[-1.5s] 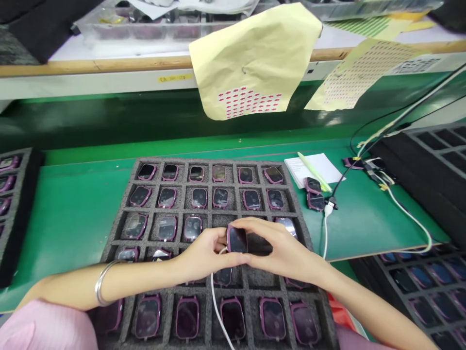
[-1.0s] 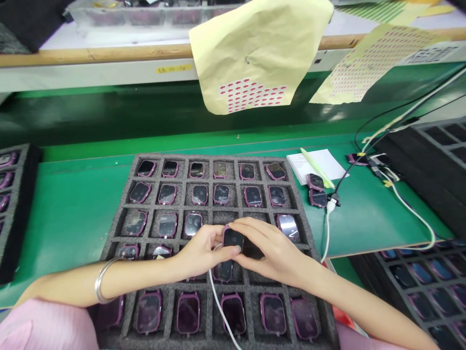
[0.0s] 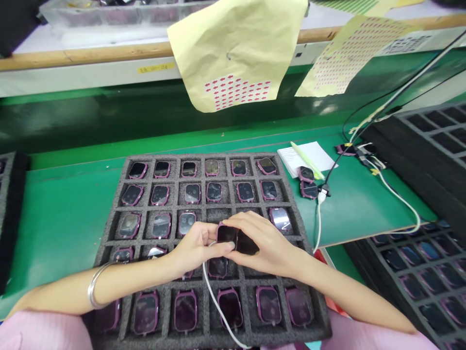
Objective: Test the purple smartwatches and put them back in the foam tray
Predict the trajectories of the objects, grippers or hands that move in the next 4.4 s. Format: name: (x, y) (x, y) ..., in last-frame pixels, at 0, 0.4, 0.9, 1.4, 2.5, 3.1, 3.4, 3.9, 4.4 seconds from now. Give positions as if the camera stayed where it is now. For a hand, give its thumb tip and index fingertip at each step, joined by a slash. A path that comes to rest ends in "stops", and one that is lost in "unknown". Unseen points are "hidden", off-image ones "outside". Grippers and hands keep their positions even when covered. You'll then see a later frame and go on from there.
black charging dock with white cable: (216, 242) (212, 221) (206, 220) (212, 234) (216, 232) (218, 235) (218, 244) (216, 255) hidden
purple smartwatch: (227, 237) (217, 214) (209, 212) (228, 228) (231, 226) (232, 230) (233, 241) (226, 255) (237, 258)
purple smartwatch: (309, 191) (309, 191) (309, 191) (309, 191) (309, 207) (307, 215) stops
left hand: (239, 244)/(234, 247) (222, 216)/(223, 227) (217, 220)/(208, 232) (221, 235)/(216, 245) (234, 232)/(234, 241) (237, 236)/(235, 240) (234, 250)/(233, 255) (225, 262)/(225, 264) unknown
right hand: (227, 249)/(222, 226) (224, 210)/(212, 201) (219, 215)/(204, 202) (231, 237)/(215, 218) (304, 207)/(309, 204) (314, 217)/(315, 203) (243, 251)/(227, 221) (232, 261)/(213, 238) (233, 255)/(217, 235)

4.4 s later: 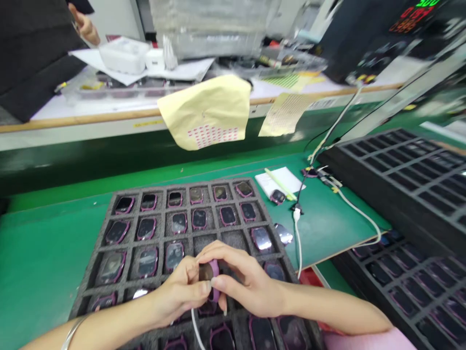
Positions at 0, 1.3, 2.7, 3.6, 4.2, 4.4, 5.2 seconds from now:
black charging dock with white cable: hidden (202, 262) (223, 258) (230, 250) (223, 252) stops
purple smartwatch: (210, 276) (207, 257) (297, 229) (290, 224) stops
purple smartwatch: (261, 238) (261, 238) (261, 238) (241, 249) (232, 248) (230, 248) (231, 252)
right hand: (214, 278)/(200, 261) (209, 255)/(201, 244) (296, 236)/(288, 217) (243, 263)/(238, 238) (230, 258)/(228, 240) (226, 259)/(227, 240) (227, 264)/(229, 240)

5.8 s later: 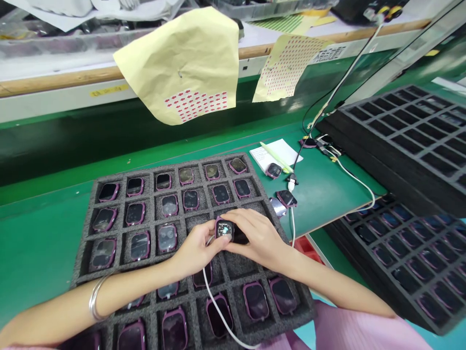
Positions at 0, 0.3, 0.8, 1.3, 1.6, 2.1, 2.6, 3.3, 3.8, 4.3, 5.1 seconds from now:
black charging dock with white cable: (216, 235) (216, 235) (227, 228) (225, 225) (215, 222) (215, 232) (222, 225) (212, 233) (211, 234) (212, 234) (205, 224)
purple smartwatch: (225, 230) (225, 230) (257, 215) stops
purple smartwatch: (242, 189) (242, 189) (242, 189) (253, 193) (227, 223) (225, 225) (241, 209) (221, 227) (219, 231) (221, 231) hidden
left hand: (232, 234)/(232, 232) (234, 236)/(233, 233) (240, 248)/(236, 238) (237, 245)/(234, 236) (235, 241)/(234, 224) (234, 240)/(234, 229) (235, 249)/(230, 231) (231, 235)/(227, 236) (232, 236)/(226, 239) (232, 236)/(225, 239) (216, 239)/(213, 236)
right hand: (220, 243)/(221, 219) (221, 243)/(221, 220) (255, 218)/(249, 199) (248, 208)/(248, 192) (232, 240)/(221, 217) (229, 234)/(219, 214) (247, 211)/(230, 202) (225, 237)/(215, 217) (223, 240)/(215, 218) (222, 241)/(216, 219) (223, 200)/(219, 185)

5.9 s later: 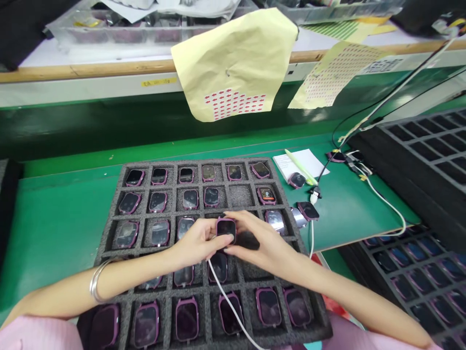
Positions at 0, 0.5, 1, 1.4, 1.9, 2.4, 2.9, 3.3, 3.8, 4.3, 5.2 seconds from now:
black charging dock with white cable: (217, 236) (247, 278) (204, 238) (204, 234) (204, 234) (211, 224) (209, 222) (207, 222) (192, 229) (194, 231) (197, 232)
purple smartwatch: (226, 230) (258, 266) (209, 229) (213, 229) (212, 229) (242, 194) stops
purple smartwatch: (212, 197) (212, 197) (212, 197) (212, 197) (212, 197) (212, 197) (212, 196) (216, 212) (201, 225) stops
left hand: (239, 234)/(231, 238) (275, 276)/(269, 276) (219, 232)/(211, 239) (221, 233)/(215, 236) (220, 231)/(215, 235) (223, 243)/(222, 231) (220, 247)/(216, 235) (218, 253)/(218, 233) (212, 227)/(204, 236) (210, 231)/(206, 238) (214, 230)/(209, 236)

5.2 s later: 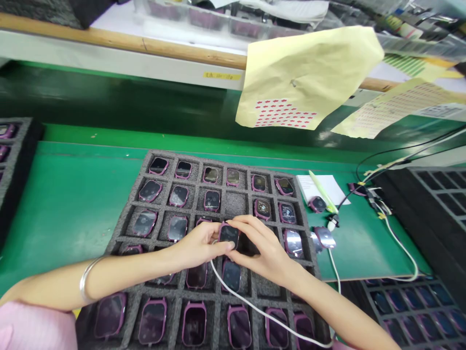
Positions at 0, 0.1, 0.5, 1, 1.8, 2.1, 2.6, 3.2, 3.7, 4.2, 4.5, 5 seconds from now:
black charging dock with white cable: (220, 239) (219, 239) (219, 240) (219, 242) (221, 242) (221, 240) (220, 240) (215, 225) (205, 221) (193, 230) (194, 231) (198, 231)
purple smartwatch: (229, 236) (229, 235) (229, 236) (229, 237) (230, 237) (230, 238) (229, 236) (237, 201) stops
purple smartwatch: (212, 200) (212, 200) (212, 200) (212, 200) (212, 200) (212, 200) (212, 200) (212, 200) (219, 198) (203, 227) (204, 227) (207, 227)
left hand: (242, 243)/(231, 246) (241, 242)/(231, 244) (240, 244)/(229, 247) (241, 246)/(228, 249) (240, 246)/(232, 250) (239, 252)/(229, 250) (238, 248)/(231, 246) (227, 245)/(224, 233) (216, 244)/(210, 232) (214, 232)/(206, 233) (214, 235)/(212, 232) (215, 238)/(214, 234)
right hand: (230, 246)/(227, 224) (231, 247)/(228, 225) (229, 245)/(228, 225) (229, 252)/(227, 227) (233, 263)/(229, 223) (233, 247)/(230, 224) (231, 247)/(230, 226) (233, 207)/(230, 194) (214, 209)/(219, 195) (202, 237)/(200, 216) (204, 239)/(202, 217) (208, 238)/(206, 218)

